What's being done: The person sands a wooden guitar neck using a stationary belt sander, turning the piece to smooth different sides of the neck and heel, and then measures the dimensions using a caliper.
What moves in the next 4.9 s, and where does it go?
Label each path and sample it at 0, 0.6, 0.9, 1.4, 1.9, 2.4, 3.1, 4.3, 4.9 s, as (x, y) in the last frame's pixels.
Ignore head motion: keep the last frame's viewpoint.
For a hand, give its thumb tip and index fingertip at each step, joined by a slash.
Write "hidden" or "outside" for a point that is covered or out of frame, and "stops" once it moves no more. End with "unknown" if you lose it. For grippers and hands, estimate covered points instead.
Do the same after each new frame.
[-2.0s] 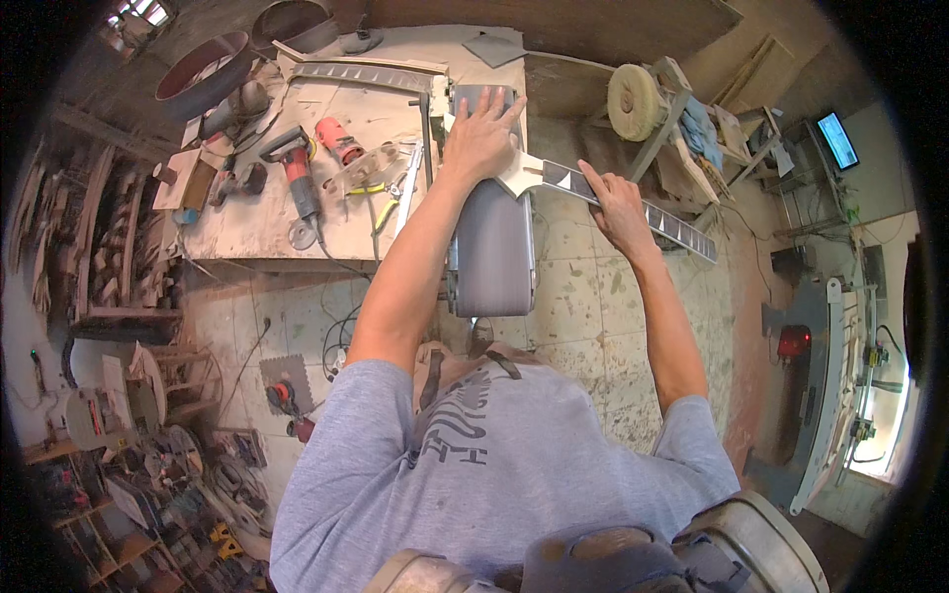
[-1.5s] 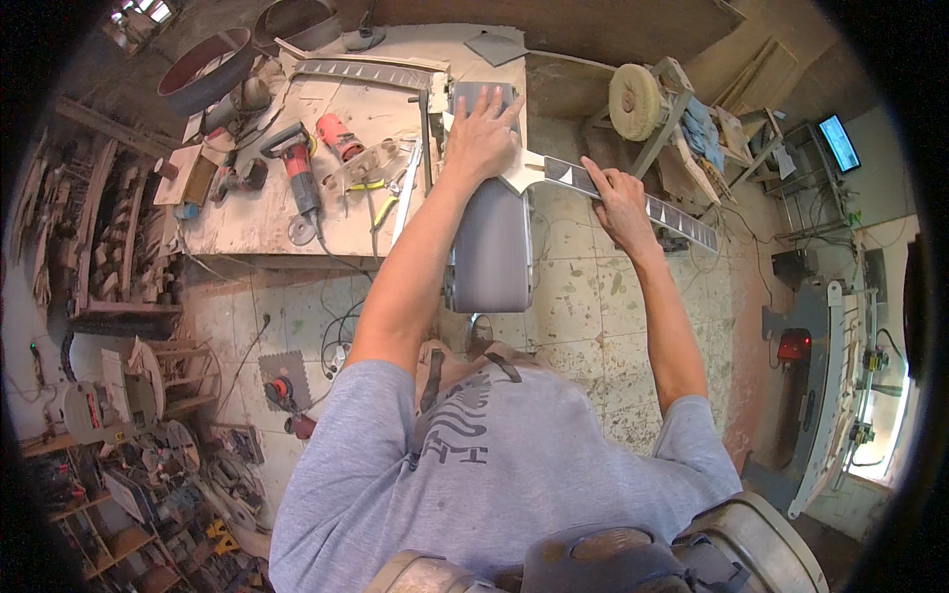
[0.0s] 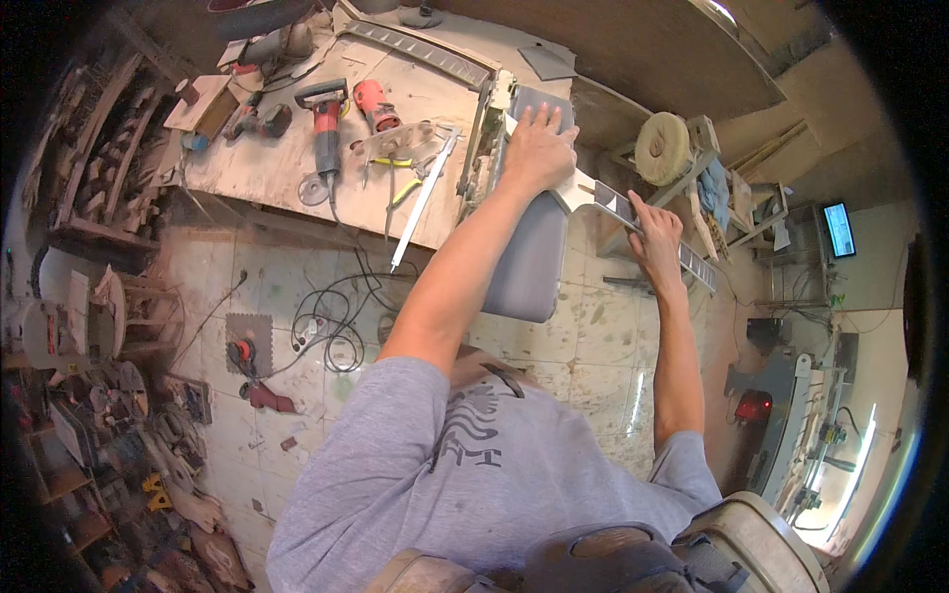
left hand: (567, 149)/(573, 126) (568, 151)/(570, 125) (559, 146)/(569, 123) (555, 146)/(571, 125) (562, 150)/(580, 135) (572, 154)/(588, 140) (577, 150)/(581, 129) stops
right hand: (636, 235)/(632, 194) (635, 235)/(634, 194) (632, 232)/(628, 192) (629, 237)/(628, 198) (629, 252)/(632, 214) (634, 258)/(637, 220) (644, 243)/(643, 206) (640, 240)/(639, 203) (638, 249)/(639, 211)

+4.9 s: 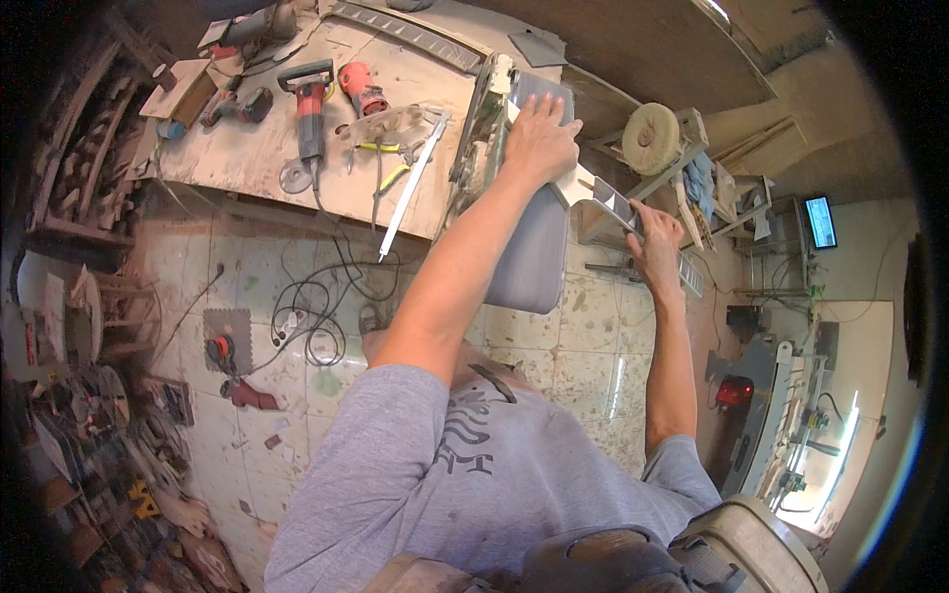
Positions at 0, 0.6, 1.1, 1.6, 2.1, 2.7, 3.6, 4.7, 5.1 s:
left hand: (568, 142)/(576, 119) (570, 140)/(577, 119) (564, 140)/(576, 118) (561, 140)/(575, 117) (561, 138)/(583, 117) (568, 135)/(590, 119) (579, 138)/(596, 125) (580, 141)/(597, 123) (576, 136)/(593, 114)

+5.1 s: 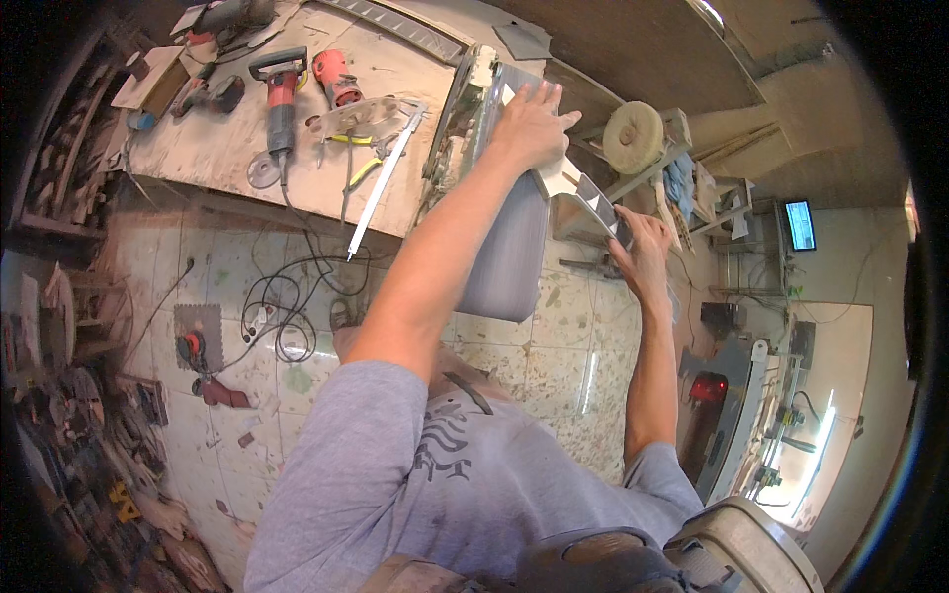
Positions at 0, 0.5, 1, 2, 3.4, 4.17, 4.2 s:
wooden guitar neck with pale pointed headstock: (603, 211) (601, 212) (602, 216) (608, 217) (599, 208) (593, 187) (593, 188)
left hand: (558, 134)/(577, 111) (551, 131)/(570, 101) (551, 137)/(572, 103) (561, 140)/(579, 105) (539, 134)/(561, 99) (525, 121)/(541, 83) (525, 121)/(542, 84)
right hand: (616, 244)/(621, 208) (614, 245)/(617, 206) (613, 248)/(617, 211) (618, 249)/(621, 212) (609, 237)/(613, 200) (604, 214)/(609, 181) (604, 214)/(609, 181)

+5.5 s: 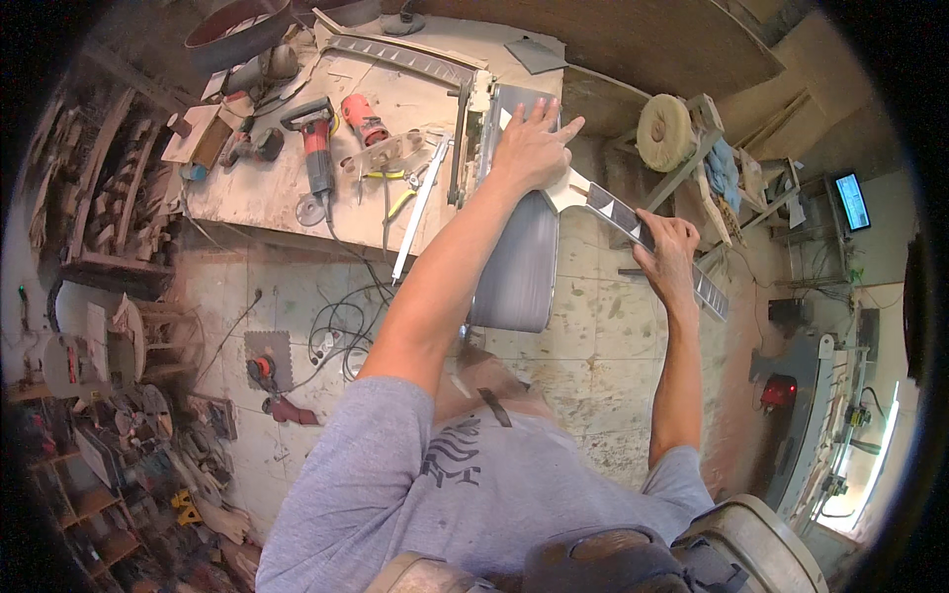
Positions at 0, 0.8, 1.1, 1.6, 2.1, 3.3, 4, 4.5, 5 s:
wooden guitar neck with pale pointed headstock: (623, 218) (630, 222) (638, 256) (529, 360) (360, 372) (253, 336) (246, 367) (277, 406) (289, 425)
long steel caliper: (420, 206) (420, 206) (420, 206) (420, 206) (420, 206) (444, 202) (411, 157) (346, 293) (382, 340)
left hand: (560, 149)/(580, 116) (568, 155)/(585, 119) (533, 121)/(531, 78) (403, 276)/(431, 232) (326, 347)/(343, 305) (273, 401)/(275, 386) (260, 435)/(265, 420) (262, 463)/(271, 448) (264, 473)/(272, 459)
right hand: (641, 251)/(643, 212) (648, 255)/(649, 215) (651, 287)/(654, 238) (506, 378)/(503, 354) (348, 385)/(355, 377) (420, 228)/(431, 240) (368, 259)/(372, 269) (295, 317)/(312, 278) (325, 343)/(328, 300)

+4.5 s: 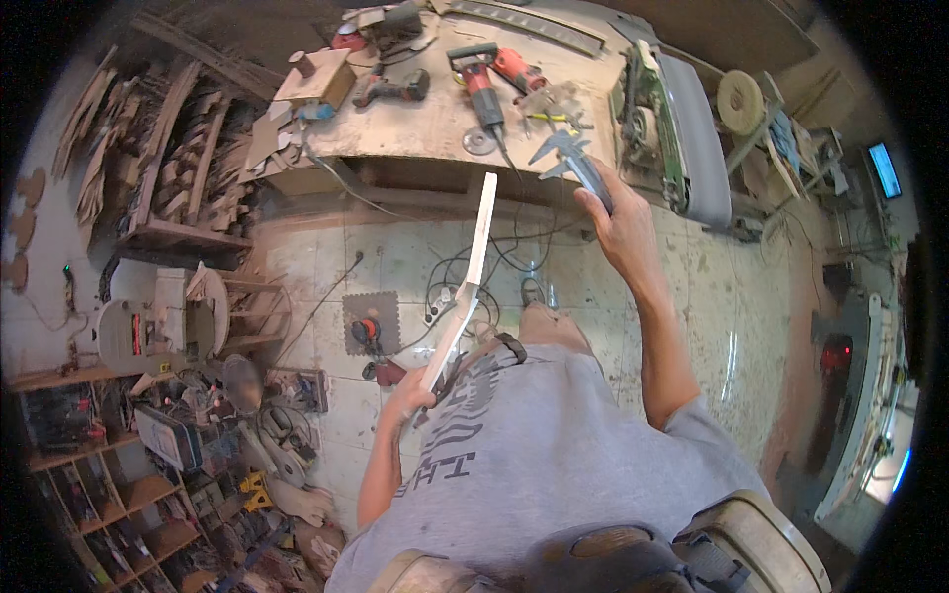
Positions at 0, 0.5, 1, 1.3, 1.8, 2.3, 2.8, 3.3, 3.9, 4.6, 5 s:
wooden guitar neck with pale pointed headstock: (452, 334) (465, 354) (466, 361) (467, 360) (467, 357) (468, 354) (466, 353) (462, 354) (460, 356) (463, 333) (467, 327)
long steel caliper: (596, 185) (617, 233) (637, 248) (641, 253) (645, 254) (630, 276) (607, 298) (604, 301) (602, 295) (630, 274) (627, 273)
left hand: (432, 401)/(439, 385) (432, 413)/(438, 397) (438, 418)/(447, 402) (439, 413)/(449, 395) (437, 407)/(455, 381) (440, 403)/(448, 384) (440, 404)/(448, 386) (438, 404)/(449, 386) (439, 403)/(448, 384) (442, 379)/(428, 366) (442, 377)/(435, 355)
right hand: (582, 189)/(590, 160) (585, 225)/(586, 188) (591, 239)/(594, 214) (600, 240)/(603, 220) (605, 239)/(611, 224) (600, 270)/(597, 240) (572, 291)/(568, 266) (563, 290)/(569, 277) (563, 288)/(570, 275) (603, 257)/(608, 223) (597, 252)/(605, 223)

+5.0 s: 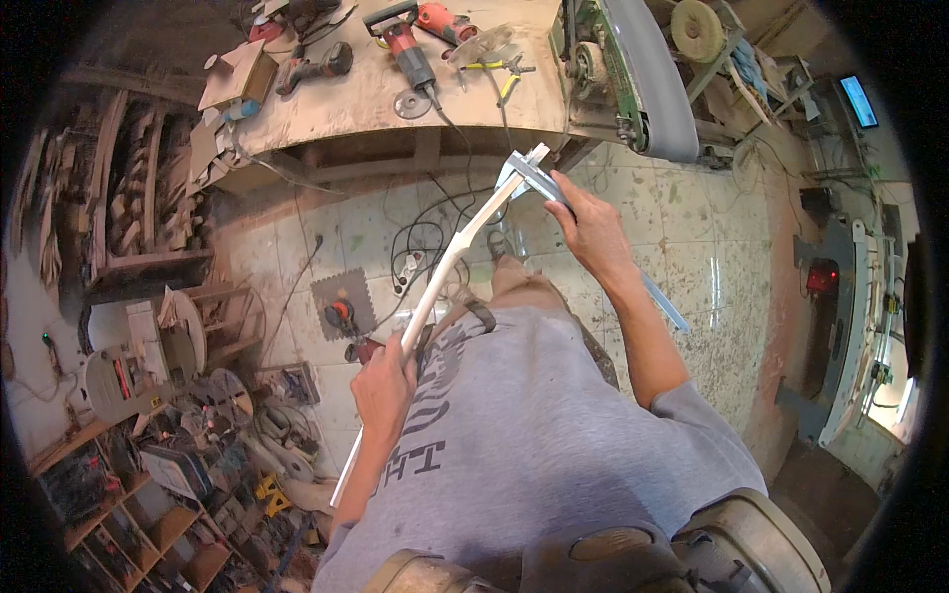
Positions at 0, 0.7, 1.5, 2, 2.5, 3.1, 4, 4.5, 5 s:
wooden guitar neck with pale pointed headstock: (426, 304) (430, 298) (417, 277) (395, 257) (442, 222) (668, 205) (702, 273) (704, 312) (705, 274)
long steel caliper: (589, 222) (576, 223) (549, 178) (498, 114) (500, 80) stops
left hand: (409, 359)/(397, 339) (414, 364)/(401, 334) (411, 350)/(397, 330) (413, 324)/(388, 305) (456, 289)/(451, 288) (631, 253)/(623, 241) (614, 126)/(633, 128) (595, 156)/(637, 180) (579, 126)/(622, 145)
right hand: (551, 204)/(556, 171) (541, 203)/(548, 181) (521, 156)/(528, 136) (513, 72)/(525, 74) (486, 89)/(430, 105) (721, 201)/(666, 149) (674, 337)/(682, 288) (704, 319)/(718, 305) (699, 249)/(719, 245)

